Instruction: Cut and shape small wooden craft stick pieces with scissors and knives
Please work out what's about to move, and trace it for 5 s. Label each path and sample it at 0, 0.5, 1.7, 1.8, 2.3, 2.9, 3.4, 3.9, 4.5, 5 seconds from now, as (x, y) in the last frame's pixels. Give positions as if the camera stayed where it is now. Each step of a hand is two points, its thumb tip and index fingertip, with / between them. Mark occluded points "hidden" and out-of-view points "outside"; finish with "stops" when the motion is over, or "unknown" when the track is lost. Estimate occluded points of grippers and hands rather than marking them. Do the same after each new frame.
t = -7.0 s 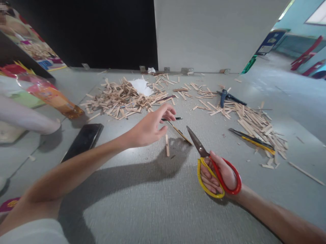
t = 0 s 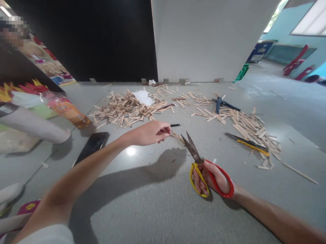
scissors with red and yellow handles: (202, 164) (201, 170) (213, 174) (211, 176) (207, 181) (203, 179) (202, 177) (201, 175) stops
small marked wooden craft stick: (170, 134) (172, 137) (176, 123) (177, 125) (175, 134) (176, 135) (178, 137) (179, 136) (179, 136) (176, 135)
left hand: (169, 135)/(167, 140) (173, 137)/(170, 143) (178, 115)/(175, 124) (179, 118)/(176, 127) (179, 126)/(175, 134) (181, 130)/(177, 138) (181, 132)/(179, 140) (182, 132)/(180, 141) (181, 132)/(181, 142) (177, 130)/(175, 144)
right hand: (202, 158)/(197, 181) (200, 169)/(195, 187) (211, 179)/(204, 192) (210, 184)/(207, 195) (203, 188)/(205, 201) (201, 183)/(202, 200) (198, 176)/(202, 200) (197, 173)/(204, 200) (198, 174)/(201, 198) (199, 170)/(204, 194)

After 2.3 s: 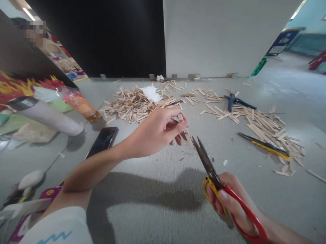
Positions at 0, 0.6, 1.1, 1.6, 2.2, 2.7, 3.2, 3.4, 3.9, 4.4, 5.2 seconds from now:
scissors with red and yellow handles: (218, 184) (213, 181) (212, 179) (212, 177) (212, 177) (212, 175) (211, 177) (212, 177) (211, 180) (211, 180) (213, 181)
left hand: (190, 124)/(186, 132) (192, 128)/(188, 136) (191, 130)/(188, 139) (192, 131)/(190, 139) (192, 130)/(191, 141) (187, 128)/(184, 142) (188, 130)/(185, 144) (188, 131)/(185, 144) (191, 132)/(187, 146) stops
right hand: (216, 191)/(215, 204) (213, 187)/(212, 203) (210, 178)/(211, 202) (208, 175)/(213, 203) (210, 176)/(210, 200) (209, 172)/(213, 197) (208, 177)/(215, 202) (209, 178)/(215, 202) (208, 176)/(216, 208) (205, 179)/(215, 209) (205, 176)/(220, 210)

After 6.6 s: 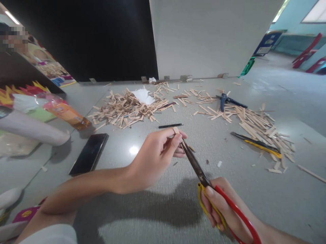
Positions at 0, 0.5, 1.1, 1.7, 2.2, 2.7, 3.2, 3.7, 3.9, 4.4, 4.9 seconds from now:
left hand: (185, 133)/(187, 141) (187, 137)/(188, 144) (188, 134)/(187, 145) (189, 137)/(187, 146) (190, 134)/(188, 144) (187, 137)/(189, 147) (185, 137)/(183, 148) (181, 134)/(181, 146) (180, 131)/(182, 141) (182, 134)/(184, 144) (184, 138)/(183, 147)
right hand: (202, 184)/(208, 213) (198, 185)/(208, 215) (197, 193)/(205, 212) (198, 190)/(207, 216) (198, 187)/(206, 213) (197, 183)/(212, 215) (196, 182)/(215, 217) (204, 179)/(213, 213) (206, 182)/(209, 213) (205, 186)/(212, 217) (201, 186)/(211, 214)

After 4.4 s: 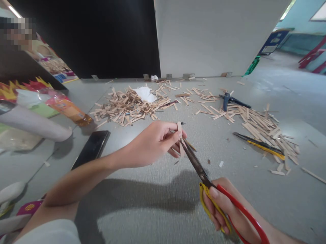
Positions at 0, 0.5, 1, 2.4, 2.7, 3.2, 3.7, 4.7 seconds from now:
small marked wooden craft stick: (181, 138) (182, 140) (183, 140) (172, 134) (176, 134) (173, 139) (179, 134) (182, 136)
left hand: (185, 133)/(186, 144) (187, 137)/(185, 146) (186, 137)/(185, 149) (180, 129)/(183, 127) (181, 128)/(186, 135) (180, 132)/(188, 140) (183, 129)/(189, 116) (186, 134)/(185, 133)
right hand: (207, 186)/(213, 217) (203, 186)/(212, 214) (196, 184)/(215, 215) (214, 176)/(221, 217) (207, 173)/(213, 208) (204, 174)/(209, 207) (215, 188)/(208, 208) (203, 186)/(210, 213)

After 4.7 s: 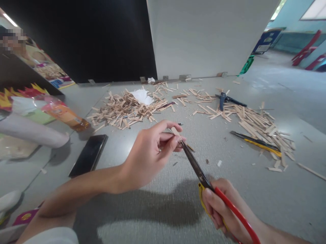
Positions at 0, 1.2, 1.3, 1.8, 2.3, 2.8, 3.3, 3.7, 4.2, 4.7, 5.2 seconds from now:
scissors with red and yellow handles: (207, 184) (209, 184) (207, 184) (205, 183) (206, 184) (203, 186) (201, 187) (202, 187) (204, 185) (198, 186) (200, 187)
small marked wooden craft stick: (178, 138) (177, 140) (176, 140) (175, 140) (171, 149) (169, 150) (166, 152) (166, 151) (167, 152) (164, 153) (159, 157)
left hand: (182, 136)/(181, 134) (183, 133)/(183, 144) (183, 133)/(182, 143) (181, 136)/(178, 147) (179, 140)/(175, 151) (179, 141)/(174, 151) (177, 145)/(171, 159) (175, 146)/(174, 156) (176, 153)/(174, 158) (177, 151)/(165, 155) (174, 159)/(161, 162)
right hand: (200, 186)/(210, 213) (201, 186)/(217, 219) (203, 184)/(213, 215) (196, 181)/(212, 213) (195, 185)/(216, 218) (202, 189)/(206, 214) (188, 190)/(211, 215) (189, 190)/(213, 218) (204, 186)/(223, 216) (182, 189)/(210, 204) (193, 190)/(217, 218)

